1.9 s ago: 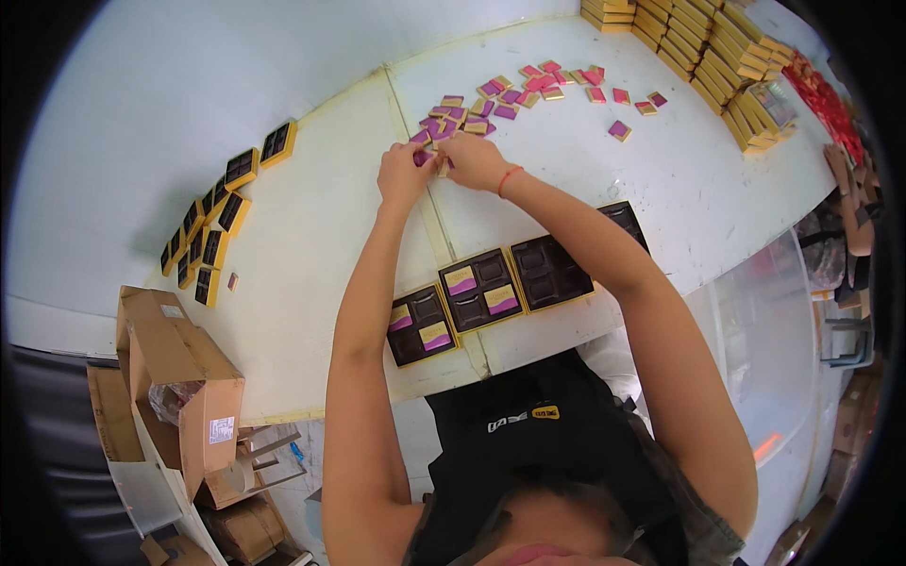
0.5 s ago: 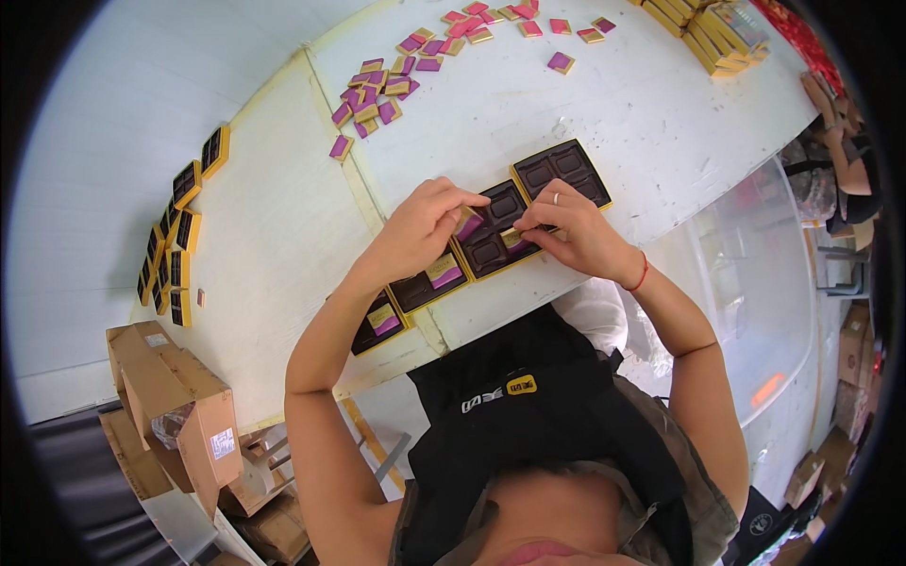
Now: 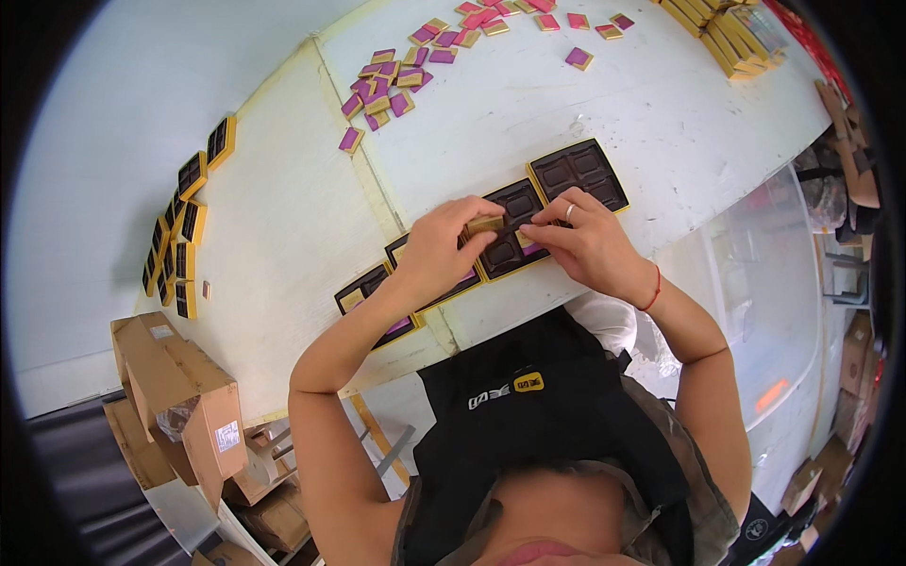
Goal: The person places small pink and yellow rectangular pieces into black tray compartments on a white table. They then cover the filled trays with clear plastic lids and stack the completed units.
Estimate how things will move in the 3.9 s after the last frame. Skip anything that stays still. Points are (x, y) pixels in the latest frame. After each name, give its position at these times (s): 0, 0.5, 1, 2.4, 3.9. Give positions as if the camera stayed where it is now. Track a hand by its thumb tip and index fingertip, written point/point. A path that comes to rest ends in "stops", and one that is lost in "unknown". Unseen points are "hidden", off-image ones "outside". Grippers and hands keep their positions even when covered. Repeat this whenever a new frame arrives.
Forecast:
purple and gold rectangular piece: hidden hidden hidden (533, 169) (562, 180)
purple and gold rectangular piece: hidden hidden hidden (485, 85) (599, 204)
left hand: (492, 241)/(495, 211) (498, 217)/(486, 213) (491, 245)/(493, 223) (523, 164)/(535, 148) (565, 246)/(551, 187)
right hand: (546, 244)/(530, 231) (546, 271)/(533, 242) (541, 265)/(528, 241) (485, 93)/(477, 82) (617, 216)/(607, 209)

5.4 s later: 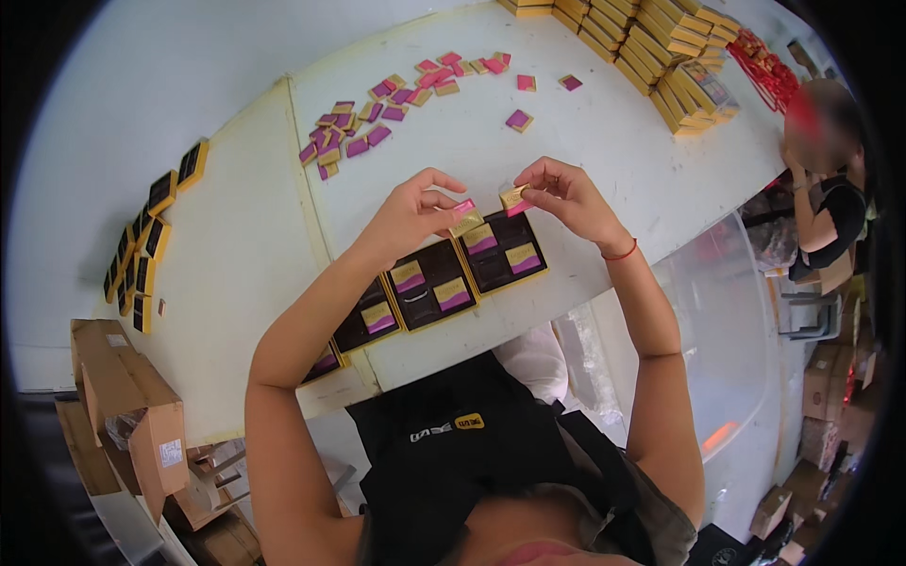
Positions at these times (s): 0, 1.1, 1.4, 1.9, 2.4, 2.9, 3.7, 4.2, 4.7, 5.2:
pink and gold rectangular piece: (463, 216) (496, 272) stops
pink and gold rectangular piece: (517, 200) (507, 232) stops
pink and gold rectangular piece: hidden hidden hidden (457, 112) (427, 178) (414, 265) (428, 311) (419, 313) stops
pink and gold rectangular piece: (525, 83) (525, 83) (525, 83) (545, 103) (474, 253) (458, 244) (439, 271) stops
pink and gold rectangular piece: hidden hidden hidden hidden hidden hidden (401, 116) (411, 109) (411, 155) (370, 199)
pink and gold rectangular piece: hidden hidden hidden hidden (428, 111) (428, 111) (428, 111) (439, 112) (446, 137) (439, 173)
pink and gold rectangular piece: hidden hidden hidden hidden (435, 122) (435, 122) (435, 122) (447, 139) (456, 152) (457, 154)
left hand: (458, 213)/(460, 201) (492, 291)/(494, 274) (470, 173)/(469, 161) (458, 117)/(458, 113) (429, 188)/(430, 166) (414, 248)/(405, 252) (434, 352)/(432, 306) (406, 116)/(406, 107) (401, 161)/(410, 152) (383, 212)/(367, 201)
right hand: (525, 194)/(517, 187) (520, 238)/(508, 227) (518, 142)/(511, 131) (535, 116)/(538, 107) (503, 255)/(469, 241) (468, 244)/(447, 234) (460, 294)/(448, 290) (437, 127)/(436, 113) (453, 145)/(445, 132) (448, 168)/(431, 169)

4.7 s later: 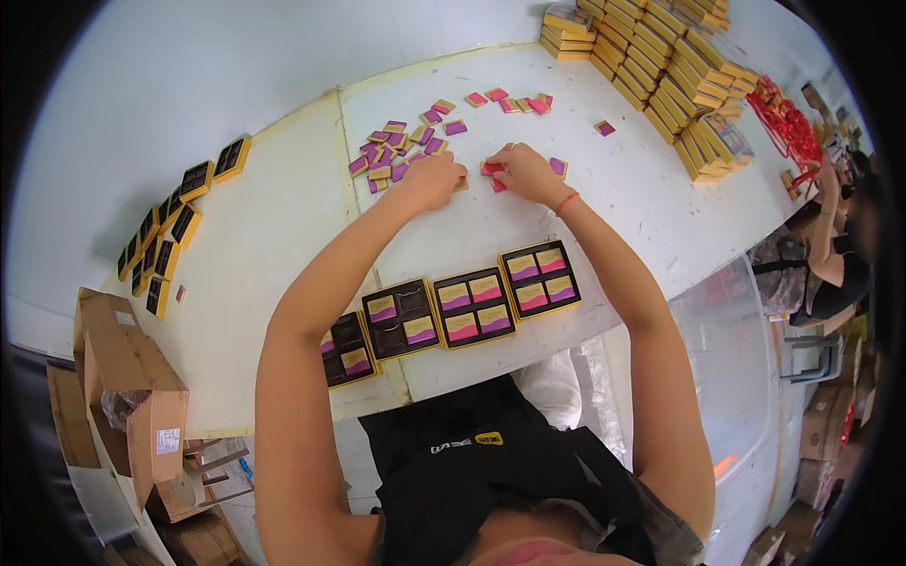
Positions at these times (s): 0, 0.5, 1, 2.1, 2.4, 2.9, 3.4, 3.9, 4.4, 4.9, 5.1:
pink and gold rectangular piece: (460, 181) (423, 217) (379, 338) (392, 338) stops
pink and gold rectangular piece: (491, 168) (490, 201) (406, 291) (408, 301) stops
pink and gold rectangular piece: hidden hidden hidden hidden (497, 95) (497, 95) (501, 120) (362, 275) (327, 371) (334, 378) (334, 377)
pink and gold rectangular piece: (498, 184) (501, 186) (504, 188) (504, 188) (504, 188) (507, 190) (512, 171) (521, 151) (340, 328) (334, 337) (339, 341)
left hand: (446, 186)/(455, 179) (428, 232)/(414, 219) (401, 341)/(393, 312) (404, 363)/(396, 341) (403, 365)/(395, 343) (427, 208)/(427, 193) (498, 130)/(497, 117) (356, 281)/(357, 269) (329, 371)/(336, 355) (360, 395)/(338, 363) (359, 397)/(337, 365)
right hand: (495, 177)/(489, 165) (497, 198)/(481, 197) (419, 289)/(406, 279) (409, 305)/(396, 294) (430, 330)/(415, 317) (498, 203)/(498, 177) (513, 180)/(511, 173) (523, 156)/(518, 147) (368, 323)/(350, 309) (362, 331)/(339, 328) (369, 342)/(348, 338)

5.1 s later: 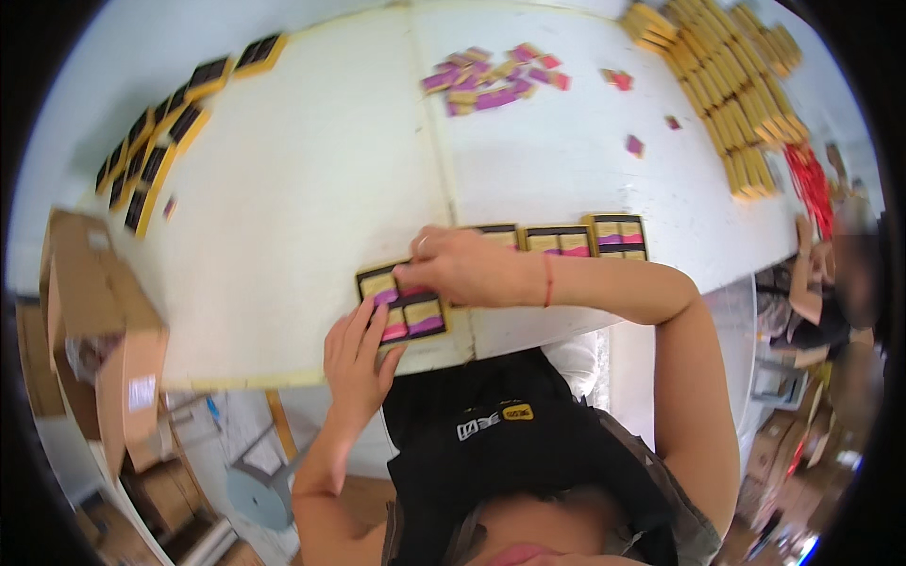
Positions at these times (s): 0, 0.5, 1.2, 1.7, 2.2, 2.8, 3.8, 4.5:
black four-compartment tray with gold sides: (401, 303) (401, 303) (401, 303) (401, 303) hidden hidden (406, 301) (361, 286)
black four-compartment tray with gold sides: (490, 243) (490, 243) (490, 243) (490, 243) (490, 243) (490, 243) (490, 243) (487, 287)
pink and gold rectangular piece: (470, 286) (470, 286) (470, 286) (470, 286) (470, 286) (470, 286) (470, 286) (473, 308)
pink and gold rectangular piece: (392, 325) (392, 325) hidden hidden hidden hidden (395, 322) (355, 315)
pink and gold rectangular piece: (411, 280) (423, 278) hidden hidden hidden hidden (418, 279) (376, 269)
clear plastic lid: hidden hidden hidden hidden hidden (719, 355) (405, 298) (361, 286)
clear plastic lid: hidden hidden hidden hidden hidden (721, 355) (493, 239) (487, 286)
clear plastic lid: hidden hidden hidden hidden hidden (714, 355) (488, 230) (488, 272)
left hand: (400, 347)/(384, 308) (430, 199)/(437, 171) (705, 488)/(733, 478) (693, 280)/(715, 261) (683, 278)/(701, 252) (687, 294)/(707, 254) (399, 343)/(412, 254) (476, 331)/(476, 227)
right hand: (433, 284)/(409, 277) (581, 96)/(577, 82) (766, 305)/(777, 306) (642, 388)/(630, 393) (665, 379)/(646, 375) (717, 363)/(712, 359) (505, 267)/(482, 214) (509, 312)/(462, 252)

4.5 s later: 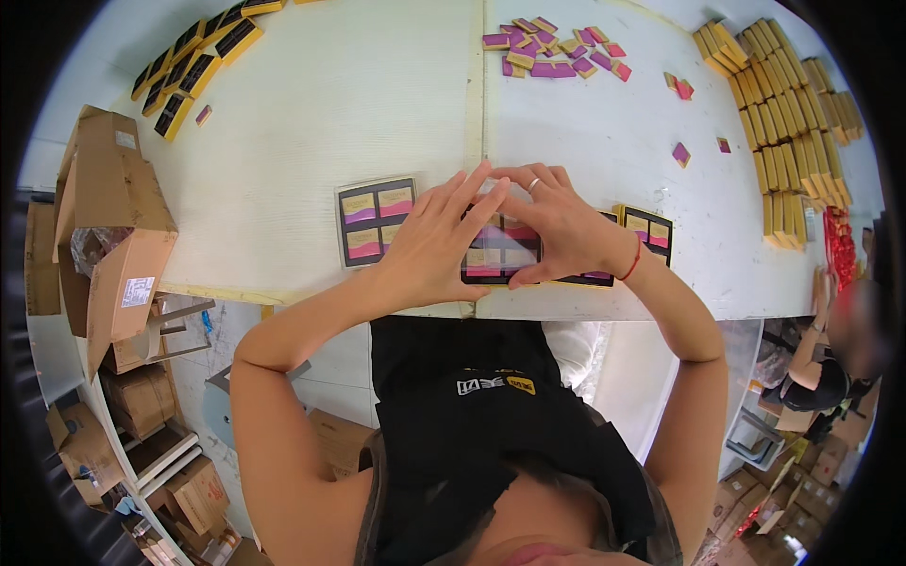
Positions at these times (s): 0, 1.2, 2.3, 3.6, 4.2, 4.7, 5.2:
black four-compartment tray with gold sides: (503, 246) (495, 238) (409, 213) (498, 232) stops
black four-compartment tray with gold sides: (644, 238) (644, 238) (644, 238) (644, 238) (646, 259) stops
clear plastic lid: (503, 243) (487, 237) (402, 212) (498, 232) stops
clear plastic lid: (507, 233) (584, 250) stops
clear plastic lid: hidden hidden hidden (642, 244) (645, 259) stops
left hand: (482, 289)/(505, 183) (483, 285)/(518, 214) (472, 204)/(447, 165) (557, 293)/(586, 228) (560, 288)/(594, 223) (565, 283)/(597, 220) (557, 285)/(588, 225)
right hand: (518, 278)/(485, 205) (577, 320)/(597, 237) (675, 357)/(687, 354) (633, 276)/(646, 263) (639, 295)/(638, 229) (641, 299)/(654, 253) (637, 294)/(655, 251)

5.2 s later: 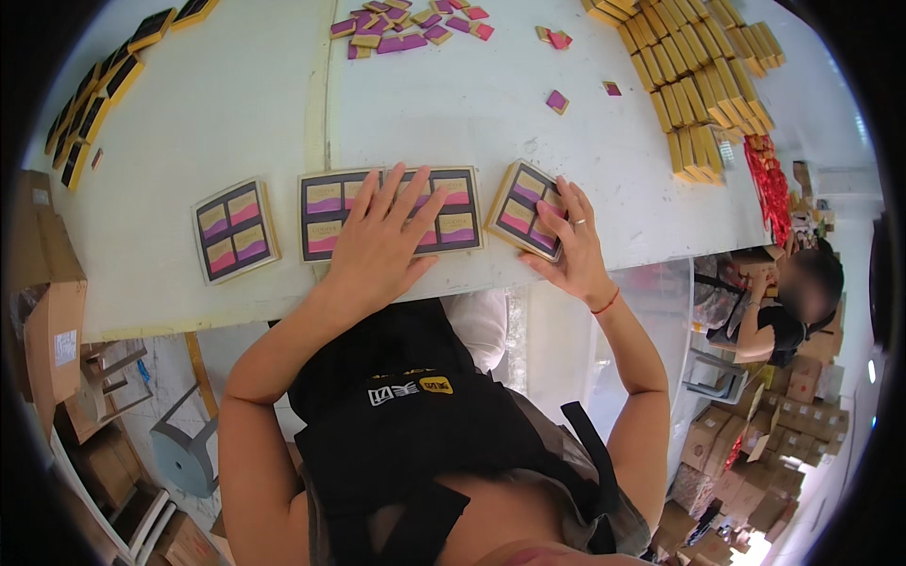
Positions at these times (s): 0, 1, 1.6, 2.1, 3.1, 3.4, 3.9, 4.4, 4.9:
black four-compartment tray with gold sides: (235, 231) (235, 231) (350, 186) (478, 196) (738, 194) (746, 176) hidden hidden hidden
black four-compartment tray with gold sides: (344, 216) (440, 192) (449, 195) (459, 204) (734, 197) (740, 177) hidden hidden hidden
black four-compartment tray with gold sides: (436, 209) hidden hidden (489, 209) (722, 200) (730, 181) hidden hidden hidden
black four-compartment tray with gold sides: (531, 211) hidden hidden (517, 215) (710, 205) (722, 185) hidden hidden hidden
pink and gold rectangular piece: (323, 238) (424, 216) (425, 219) hidden hidden hidden hidden hidden hidden
pink and gold rectangular piece: (221, 258) (221, 258) (303, 228) (454, 219) hidden hidden hidden hidden hidden
pink and gold rectangular piece: (242, 208) (242, 208) (350, 154) (489, 170) hidden hidden hidden hidden hidden
clear plastic lid: (234, 231) (234, 231) (337, 183) (477, 194) (742, 194) (749, 175) hidden hidden hidden
clear plastic lid: (344, 216) (440, 192) (449, 195) hidden hidden hidden hidden hidden hidden
black four-compartment tray with gold sides: (92, 119) (92, 119) (92, 119) (92, 119) (92, 119) (92, 119) (92, 119) (98, 110) (104, 105)
black four-compartment tray with gold sides: (123, 76) (123, 76) (123, 76) (123, 76) (123, 76) (123, 76) (123, 76) (123, 76) (142, 64)
black four-compartment tray with gold sides: (197, 7) (197, 7) (197, 7) (197, 7) (197, 7) (197, 7) (197, 7) (197, 7) outside
left hand: (428, 260)/(443, 188) (422, 279)/(417, 141) (346, 264)/(352, 127) (433, 171)/(456, 175) (688, 265)/(686, 257) (535, 185)/(543, 183) (118, 183)/(100, 183) (119, 109)/(104, 120) (160, 92)/(139, 80)
right hand: (528, 255)/(537, 205) (483, 212)/(499, 140) (523, 263)/(506, 183) (517, 282)/(521, 202) (742, 200)/(733, 192) (746, 196)/(742, 187) (623, 105)/(629, 91) outside (174, 36)/(178, 20)

